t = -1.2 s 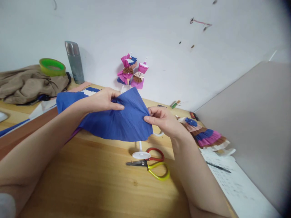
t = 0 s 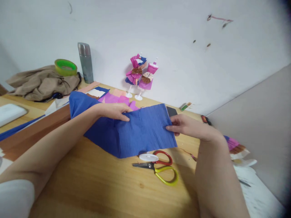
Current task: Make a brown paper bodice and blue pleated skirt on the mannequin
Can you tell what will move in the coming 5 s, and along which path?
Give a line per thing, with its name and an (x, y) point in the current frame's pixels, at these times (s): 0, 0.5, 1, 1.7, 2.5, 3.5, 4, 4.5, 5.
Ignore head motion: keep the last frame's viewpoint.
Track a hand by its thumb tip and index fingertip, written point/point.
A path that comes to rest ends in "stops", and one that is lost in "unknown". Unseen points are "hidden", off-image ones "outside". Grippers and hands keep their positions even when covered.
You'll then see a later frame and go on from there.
blue crepe paper sheet: (122, 131) (123, 132) (126, 129) (132, 127) (118, 112) (112, 116) (112, 120) (108, 124) (118, 133)
left hand: (128, 121)/(130, 121) (127, 126)/(128, 119) (129, 118)/(130, 116) (130, 115)/(126, 116) (126, 95)/(124, 95) unknown
right hand: (163, 131)/(175, 133) (166, 131)/(178, 131) (169, 123)/(182, 129) (183, 134)/(180, 136) (166, 106)/(167, 110) (142, 118)/(143, 122) (125, 136)/(122, 135) (135, 120)/(135, 114) (136, 119)/(136, 119)

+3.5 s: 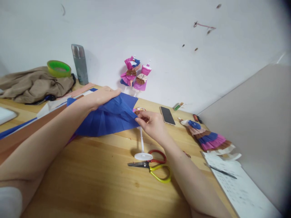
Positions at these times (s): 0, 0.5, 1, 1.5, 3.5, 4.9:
blue crepe paper sheet: (107, 117) (106, 121) (102, 125) (113, 134) (113, 138) (110, 141)
right hand: (136, 119)/(138, 123) (119, 136)/(116, 136) (129, 120)/(129, 114) (130, 120)/(130, 119) (139, 120)/(139, 120) (148, 128)/(150, 130)

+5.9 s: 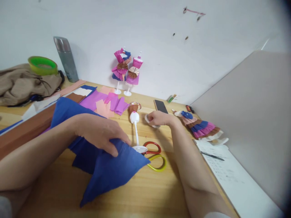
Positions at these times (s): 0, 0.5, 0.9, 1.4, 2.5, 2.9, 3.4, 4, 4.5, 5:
blue crepe paper sheet: (102, 160) (92, 146) stops
white tape roll: (152, 121) (140, 111) (140, 112) (140, 114) (136, 102) (139, 96) (129, 97) (123, 102) (131, 95) hidden
left hand: (118, 152)/(130, 149) (132, 111)/(138, 106) (134, 111)/(138, 110) (134, 113)/(135, 117) (135, 108)/(130, 107) (131, 106)/(130, 110) (128, 111)/(137, 109) (131, 112)/(136, 102) (127, 102)/(136, 93) unknown
right hand: (153, 124)/(154, 124) (146, 118)/(150, 119) (143, 118)/(147, 118) (142, 121)/(145, 120) (136, 111)/(138, 111) (131, 108)/(134, 110) (127, 108)/(132, 108) (134, 105)/(129, 101) (136, 107)/(132, 96) (119, 130)/(115, 127)

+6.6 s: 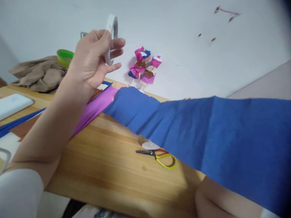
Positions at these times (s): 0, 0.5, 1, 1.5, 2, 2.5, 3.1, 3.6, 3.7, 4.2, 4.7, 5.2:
blue crepe paper sheet: hidden hidden (181, 148) (152, 140) (152, 157) (154, 159) (154, 159) (153, 158) (153, 158) (152, 156) (156, 163) (162, 174)
white tape roll: (112, 39) (121, 44) (137, 67) (144, 98) (141, 93) (143, 93) (141, 93) (147, 100) (148, 101) (137, 90) (120, 93) (138, 110)
left hand: (118, 37)/(107, 40) (124, 43)/(125, 47) (138, 71)/(137, 74) (143, 103)/(140, 106) (139, 96)/(141, 99) (139, 97)/(142, 99) (137, 96)/(141, 98) (142, 104)/(145, 107) (144, 105)/(148, 108) (139, 99)/(142, 98) (125, 100)/(127, 100) (137, 116)/(138, 116)

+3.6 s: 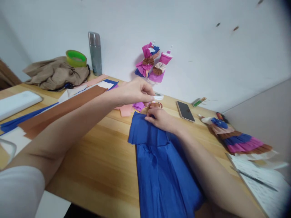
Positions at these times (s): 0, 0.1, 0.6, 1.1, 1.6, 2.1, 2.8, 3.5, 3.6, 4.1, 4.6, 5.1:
blue crepe paper sheet: (161, 163) (162, 164) (161, 161) (167, 171) (176, 186) (179, 186) (175, 187) (175, 184) (175, 183) (172, 186) stops
white tape roll: (156, 96) (156, 98) (144, 86) (126, 89) (145, 108) (147, 115) (140, 127) (143, 117) (145, 117) (147, 123) (143, 123) (143, 124)
left hand: (150, 101)/(153, 105) (152, 102)/(156, 106) (147, 95)/(150, 94) (131, 97)/(133, 97) (144, 114)/(145, 115) (150, 125)/(147, 125) (148, 129)/(142, 132) (142, 122)/(141, 124) (143, 122)/(142, 124) (148, 125)/(145, 130) (147, 134)/(145, 131) (143, 131)/(142, 133)
right hand: (145, 117)/(147, 120) (145, 116)/(146, 118) (147, 118)/(142, 111) (159, 127)/(147, 116) (161, 143)/(152, 141) (165, 136)/(156, 124) (157, 136)/(161, 141) (159, 133)/(165, 137) (159, 131)/(164, 135) (153, 136)/(154, 139) (153, 136)/(153, 142) (152, 137)/(153, 144)

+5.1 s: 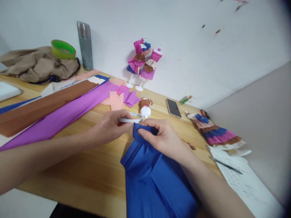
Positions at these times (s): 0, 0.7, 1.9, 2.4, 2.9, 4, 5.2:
right hand: (139, 130)/(140, 137) (139, 129)/(139, 133) (139, 127)/(140, 132) (138, 127)/(138, 133) (137, 128)/(138, 134) (137, 128)/(138, 132) (136, 130)/(135, 132)

